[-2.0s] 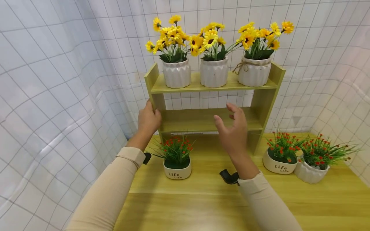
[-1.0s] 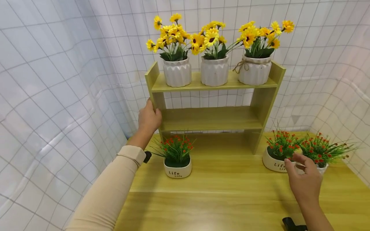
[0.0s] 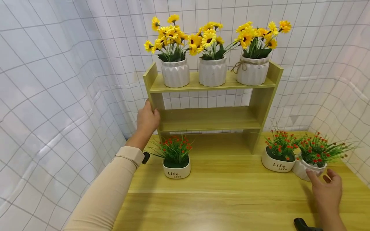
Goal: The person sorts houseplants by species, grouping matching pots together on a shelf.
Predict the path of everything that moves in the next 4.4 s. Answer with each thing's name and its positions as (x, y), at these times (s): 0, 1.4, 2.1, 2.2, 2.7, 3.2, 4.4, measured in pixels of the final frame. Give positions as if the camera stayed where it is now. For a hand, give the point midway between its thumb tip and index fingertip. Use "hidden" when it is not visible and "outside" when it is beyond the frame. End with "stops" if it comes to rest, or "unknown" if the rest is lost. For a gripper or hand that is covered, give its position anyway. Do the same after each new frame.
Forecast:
round white ribbed pot with red flowers: (312, 162) (314, 163) (319, 159) (320, 157) (316, 147) (301, 139) (250, 118)
right hand: (313, 168) (312, 163) (315, 160) (316, 158) (312, 148) (296, 139) (246, 119)

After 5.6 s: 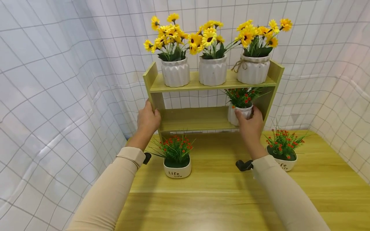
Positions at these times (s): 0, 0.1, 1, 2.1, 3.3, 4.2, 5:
right hand: (238, 106) (238, 106) (252, 119) (270, 161) (282, 156) (281, 155) (286, 153)

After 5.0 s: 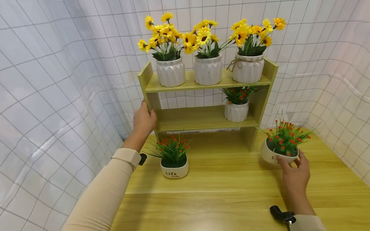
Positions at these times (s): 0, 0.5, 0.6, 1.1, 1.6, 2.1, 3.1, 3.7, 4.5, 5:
cream 'Life' pot with red flowers: (281, 148) (277, 139) (273, 136) (241, 126) (219, 121) (210, 119) (207, 112) (207, 108) stops
right hand: (282, 151) (277, 143) (274, 140) (243, 128) (220, 123) (211, 120) (206, 114) (205, 111) (209, 119) (199, 138)

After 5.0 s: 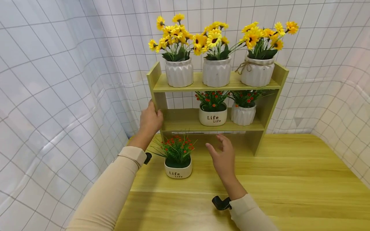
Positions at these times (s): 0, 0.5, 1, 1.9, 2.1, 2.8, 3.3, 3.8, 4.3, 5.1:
cream 'Life' pot with red flowers: (177, 161) (177, 161) (177, 161) (177, 159) (176, 159) (178, 160) (183, 158) (188, 154) (193, 143) (184, 121)
right hand: (204, 139) (190, 154) (182, 162) (178, 161) (177, 160) (178, 160) (184, 160) (189, 157) (194, 146) (186, 123)

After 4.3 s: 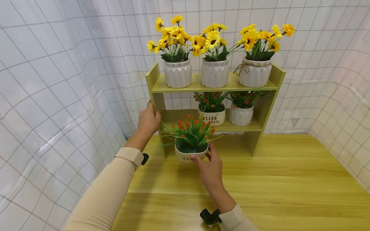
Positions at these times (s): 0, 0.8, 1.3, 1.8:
cream 'Life' pot with red flowers: (191, 144) (183, 122) (180, 117) (179, 113)
right hand: (193, 146) (185, 124) (180, 117) (178, 115)

